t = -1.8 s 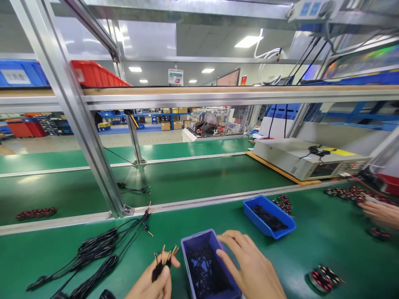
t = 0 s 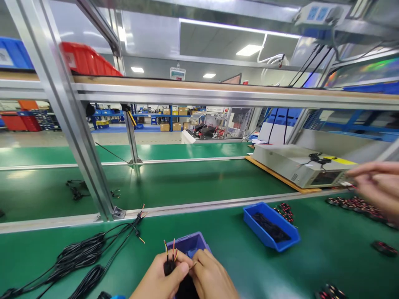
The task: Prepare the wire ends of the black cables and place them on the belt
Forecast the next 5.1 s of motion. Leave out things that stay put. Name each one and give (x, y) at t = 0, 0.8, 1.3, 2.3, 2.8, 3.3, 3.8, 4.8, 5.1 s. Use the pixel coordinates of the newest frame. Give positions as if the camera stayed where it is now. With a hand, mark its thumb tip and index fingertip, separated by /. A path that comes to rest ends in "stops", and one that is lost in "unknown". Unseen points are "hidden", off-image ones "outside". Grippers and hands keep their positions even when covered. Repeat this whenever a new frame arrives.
left hand: (189, 257)/(190, 264) (187, 257)/(182, 268) (188, 257)/(183, 269) (188, 259)/(182, 272) (187, 259)/(182, 272) (189, 264)/(183, 274) (191, 270)/(184, 278) (185, 269)/(181, 266) (182, 272)/(179, 263)
right hand: (195, 266)/(189, 273) (195, 258)/(187, 265) (202, 258)/(198, 260) (198, 256)/(194, 257) (196, 255)/(195, 262) (197, 258)/(190, 263) (196, 254)/(192, 256) (193, 269)/(183, 267) (189, 273)/(180, 267)

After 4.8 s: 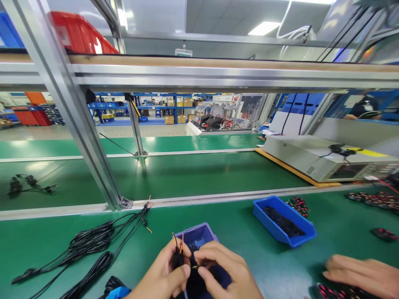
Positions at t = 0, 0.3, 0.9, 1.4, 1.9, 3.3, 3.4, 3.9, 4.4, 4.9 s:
left hand: (194, 262)/(190, 258) (192, 265)/(187, 255) (184, 244)/(188, 249) (194, 259)/(188, 262) (192, 254)/(187, 259) (194, 259)/(188, 263) (194, 259)/(189, 263) (196, 261)/(188, 268) (197, 264)/(189, 269) (197, 268)/(190, 270)
right hand: (203, 262)/(192, 261) (198, 266)/(190, 260) (198, 257)/(195, 262) (199, 256)/(193, 268) (209, 249)/(200, 253) (200, 252)/(194, 256) (199, 253)/(192, 256) (204, 249)/(196, 249) (200, 252)/(196, 261) (196, 256)/(194, 265)

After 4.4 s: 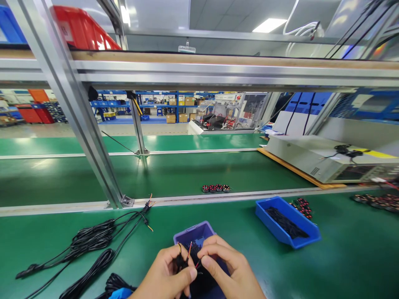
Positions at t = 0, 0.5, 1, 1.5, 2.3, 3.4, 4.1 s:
bunch of black cables: (182, 263) (182, 264) (181, 262) (183, 264) (185, 260) (189, 260) (192, 266)
left hand: (199, 264)/(190, 269) (198, 268)/(191, 270) (195, 271)/(192, 260) (198, 277)/(191, 265) (200, 253)/(196, 263) (201, 255)/(195, 266) (205, 271)/(199, 277)
right hand: (201, 252)/(198, 261) (198, 256)/(195, 265) (201, 264)/(195, 271) (201, 271)/(195, 276) (208, 246)/(202, 255) (212, 250)/(204, 244) (204, 258)/(201, 259)

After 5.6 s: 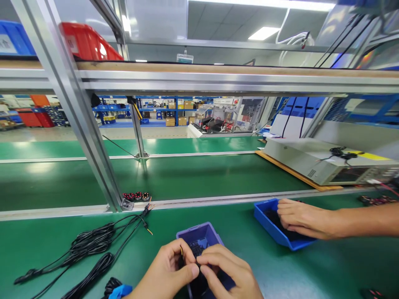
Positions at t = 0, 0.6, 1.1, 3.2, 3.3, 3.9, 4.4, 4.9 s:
bunch of black cables: (186, 264) (187, 260) (191, 257) (183, 269) stops
left hand: (200, 266)/(190, 263) (197, 260)/(190, 249) (194, 249)/(192, 249) (196, 262)/(194, 268) (197, 258)/(192, 267) (202, 260)/(193, 270) stops
right hand: (206, 262)/(197, 263) (211, 250)/(203, 243) (207, 246)/(204, 258) (208, 262)/(196, 267) (207, 262)/(196, 258) (209, 254)/(208, 256) (207, 258)/(204, 264) (208, 260)/(203, 265)

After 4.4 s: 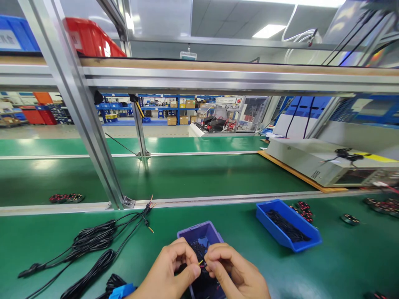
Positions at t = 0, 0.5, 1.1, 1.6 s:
bunch of black cables: (184, 268) (184, 268) (186, 267) (191, 272)
left hand: (203, 261)/(196, 270) (203, 260)/(195, 270) (205, 261)/(194, 269) (207, 270)/(195, 274)
right hand: (210, 257)/(206, 263) (210, 260)/(206, 264) (219, 248)/(211, 240) (210, 255)/(207, 246)

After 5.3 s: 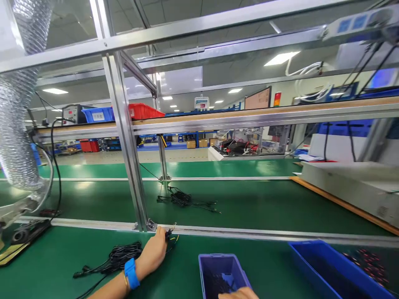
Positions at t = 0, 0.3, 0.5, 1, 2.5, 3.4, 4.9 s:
bunch of black cables: (128, 253) (131, 258) (148, 265) (203, 276) (211, 287) (208, 272) (208, 276)
left hand: (165, 239)/(169, 238) (176, 248)/(171, 252) (178, 240)/(176, 248) (227, 268)/(220, 283) (225, 288)/(223, 295) (226, 269)/(220, 282) (225, 273)/(219, 287)

